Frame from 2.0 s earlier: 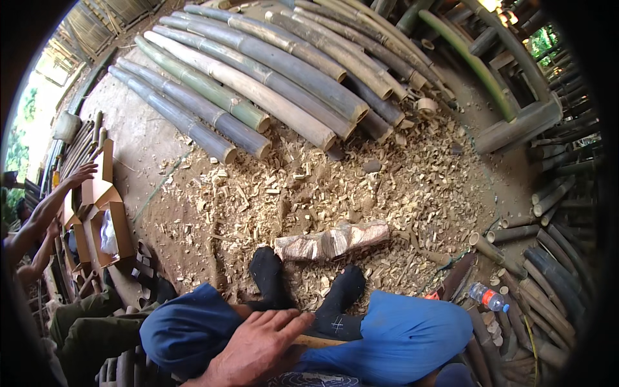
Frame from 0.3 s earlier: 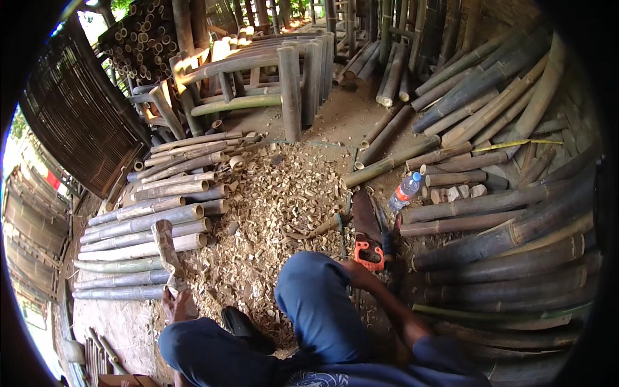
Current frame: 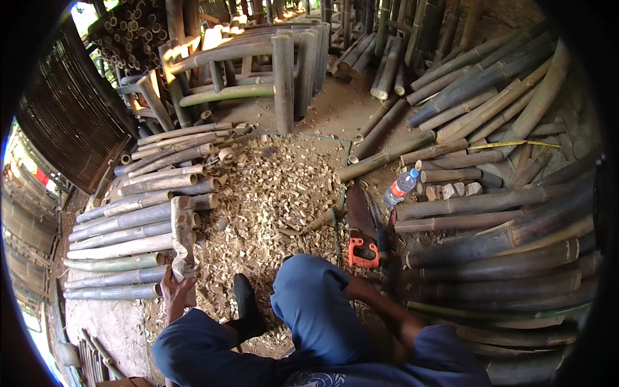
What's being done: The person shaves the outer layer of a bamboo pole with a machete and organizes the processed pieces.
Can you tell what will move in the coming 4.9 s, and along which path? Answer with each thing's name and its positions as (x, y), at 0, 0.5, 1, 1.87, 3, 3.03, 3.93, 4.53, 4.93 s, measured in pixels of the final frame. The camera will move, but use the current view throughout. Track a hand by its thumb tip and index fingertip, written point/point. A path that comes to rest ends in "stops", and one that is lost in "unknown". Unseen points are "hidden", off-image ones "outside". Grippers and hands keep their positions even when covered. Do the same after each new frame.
pale wooden chopping block: (183, 237) (234, 246) (235, 257) stops
machete with a dark handle: (379, 229) (379, 229) (379, 229) (378, 224) (342, 156) (337, 152) (211, 238) stops
brown bamboo pole: (158, 185) (158, 185) (158, 185) (158, 185) (158, 185) (158, 185) (158, 185) (155, 187) (181, 249)
left hand: (194, 279)/(182, 268) (236, 284)/(216, 268) (242, 327)/(225, 319) (223, 308)/(210, 298) (208, 308)/(201, 300) (208, 308)/(200, 299) (235, 270)/(230, 262) (222, 269)/(224, 264) (154, 238)/(166, 237)
right hand: (329, 292)/(333, 287) (325, 314)/(331, 309) (323, 308)/(331, 304) (377, 254)/(387, 250) (383, 184)/(376, 180) (375, 178)/(371, 170) (256, 217)/(262, 199) (181, 184)/(188, 184) (235, 267)/(237, 242)

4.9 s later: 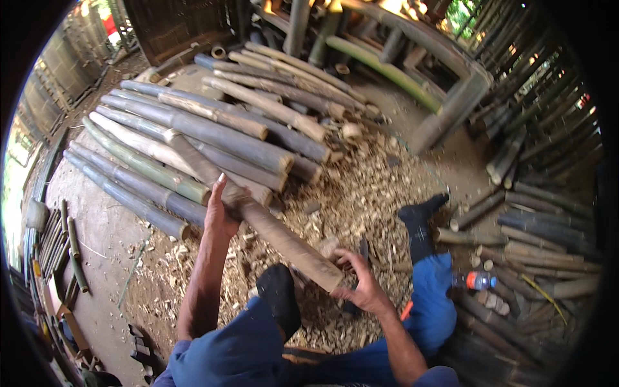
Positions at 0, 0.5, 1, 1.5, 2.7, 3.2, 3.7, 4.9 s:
machete with a dark handle: (362, 266) (355, 278) (357, 278) (358, 265) (334, 253) stops
brown bamboo pole: (251, 211) (251, 216) (242, 206) (222, 224) (212, 210) (209, 211) (207, 208) (204, 209)
left hand: (223, 177)/(235, 180) (212, 182)/(217, 185) (228, 185)/(226, 187) (209, 200)/(210, 201) (221, 196)/(217, 190) (212, 190)/(205, 189) (222, 193)/(204, 186) (209, 193)/(203, 190)
right hand: (331, 291)/(338, 256) (348, 288)/(366, 284) (351, 298)/(370, 284) (349, 291)/(353, 281) (334, 283)/(344, 280) (329, 282)/(341, 280) stops

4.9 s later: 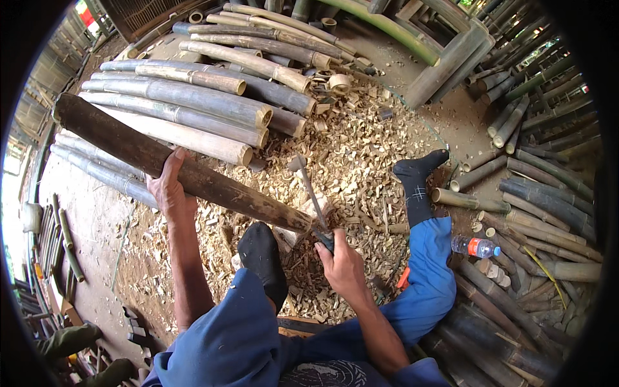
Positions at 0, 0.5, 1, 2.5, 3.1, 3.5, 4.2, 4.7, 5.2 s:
machete with a dark handle: (315, 208) (328, 220) (315, 213) (319, 202) (317, 216) (316, 225) (308, 217) (341, 190) (335, 209)
brown bamboo pole: (184, 172) (186, 171) (184, 164) (180, 176) (187, 168) (185, 178) (181, 182) (175, 182) (180, 180)
left hand: (179, 152)/(175, 150) (184, 153)/(177, 147) (184, 151)/(174, 140) (171, 150)/(164, 149) (181, 148)/(172, 140) (158, 160)/(156, 144) (152, 163)/(157, 153) (159, 162)/(161, 156) (166, 163)/(161, 148)
right hand: (318, 244)/(333, 239) (321, 251)/(334, 244) (321, 240)/(334, 238) (323, 245)/(335, 236) (320, 246)/(331, 243) (314, 244)/(328, 239) (313, 247)/(324, 234) (329, 240)/(345, 223) (321, 242)/(334, 233)

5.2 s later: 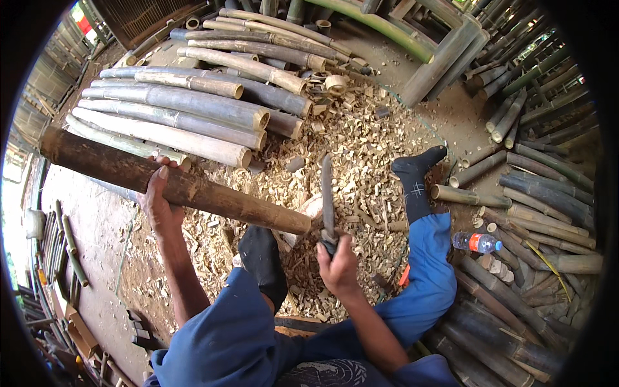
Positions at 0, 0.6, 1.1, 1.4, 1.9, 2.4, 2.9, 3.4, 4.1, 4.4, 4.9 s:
machete with a dark handle: (328, 208) (311, 216) (310, 211) (330, 211) (314, 215) (312, 214) (307, 217) (329, 212) (336, 208) (336, 210) (331, 207)
brown bamboo pole: (176, 186) (179, 185) (176, 183) (177, 185) (172, 193) (171, 198) (166, 204) (186, 206) (290, 164) (302, 162) (328, 157)
left hand: (161, 170)/(156, 155) (158, 173)/(152, 160) (155, 158)/(157, 151) (159, 171)/(153, 153) (155, 191)/(149, 153) (142, 188)/(137, 170) (139, 203)/(133, 170) (136, 198)/(135, 184) (215, 233)/(206, 209) (237, 233)/(227, 210) (274, 229)/(285, 215)
right hand: (315, 240)/(329, 232) (320, 247)/(332, 244) (319, 240)/(330, 236) (320, 244)/(332, 236) (319, 247)/(331, 243) (316, 246)/(328, 243) (314, 243)/(328, 238) (327, 243)/(338, 241) (324, 241)/(329, 243) (324, 241)/(327, 243) (336, 235)/(338, 237)

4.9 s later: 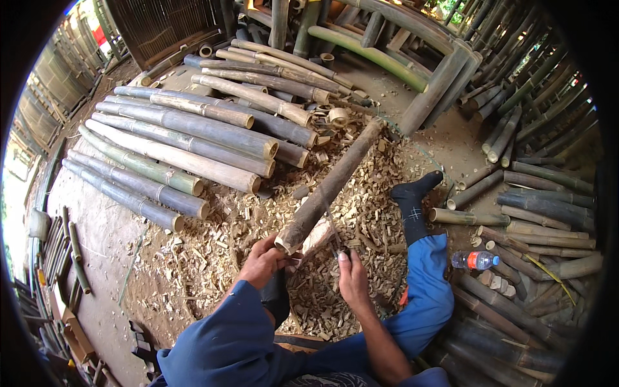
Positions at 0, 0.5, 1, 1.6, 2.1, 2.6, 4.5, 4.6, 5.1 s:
machete with a dark handle: (334, 230) (298, 232) (304, 228) (294, 236) (290, 241) (357, 233) (306, 223) (305, 236) (295, 241)
brown bamboo pole: (331, 184) (336, 185) (336, 184) (342, 178) (342, 175) (338, 180) (344, 181) stops
left hand: (281, 250)/(291, 237) (289, 246)/(293, 247) (292, 246)/(296, 252) (296, 245)/(299, 257) (296, 246)/(301, 254) (292, 236)/(297, 244) (298, 247)/(302, 252) (300, 249)/(304, 252) (300, 245)/(302, 247)
right hand: (338, 256)/(340, 259) (315, 258)/(328, 246) (322, 255)/(333, 245) (317, 261)/(330, 247) (318, 260)/(327, 248) (353, 241)/(355, 241) (326, 254)/(334, 254) (323, 257)/(331, 253) (320, 264)/(331, 256)

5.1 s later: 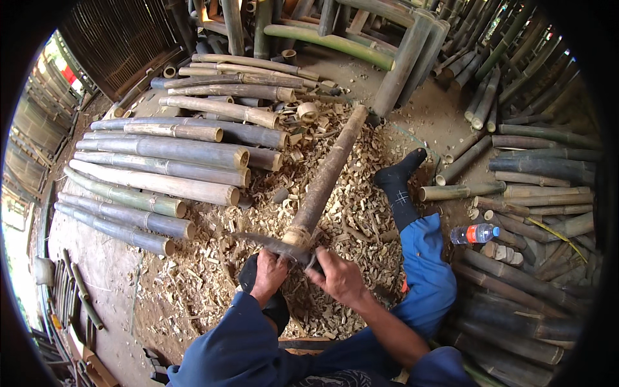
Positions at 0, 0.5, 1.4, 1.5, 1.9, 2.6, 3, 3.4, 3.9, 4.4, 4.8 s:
machete with a dark handle: (280, 247) (297, 230) (356, 159) (364, 154) (374, 174) (370, 168) (339, 179) (323, 185) (342, 173) (348, 173) (339, 174)
brown bamboo pole: (327, 177) (328, 178) (334, 165) (343, 174) (349, 181) (345, 185) (346, 185) (345, 185) (347, 177) (342, 171) (345, 169)
left hand: (288, 249)/(291, 250) (285, 252)/(285, 246) (291, 188)/(277, 180) (308, 205)/(294, 193) (314, 219)/(303, 207) (318, 233)/(302, 217) (321, 231)/(298, 215) (320, 234)/(298, 216) (318, 216)/(305, 212) (310, 215)/(301, 205) (312, 211)/(298, 212)
right hand: (309, 266)/(320, 256) (317, 254)/(327, 250) (362, 251)/(386, 214) (369, 259)/(395, 219) (371, 245)/(393, 226) (375, 245)/(395, 226) (365, 258)/(390, 232) (360, 253)/(383, 238) (356, 245)/(378, 232) (358, 248)/(380, 234) (353, 244)/(372, 232)

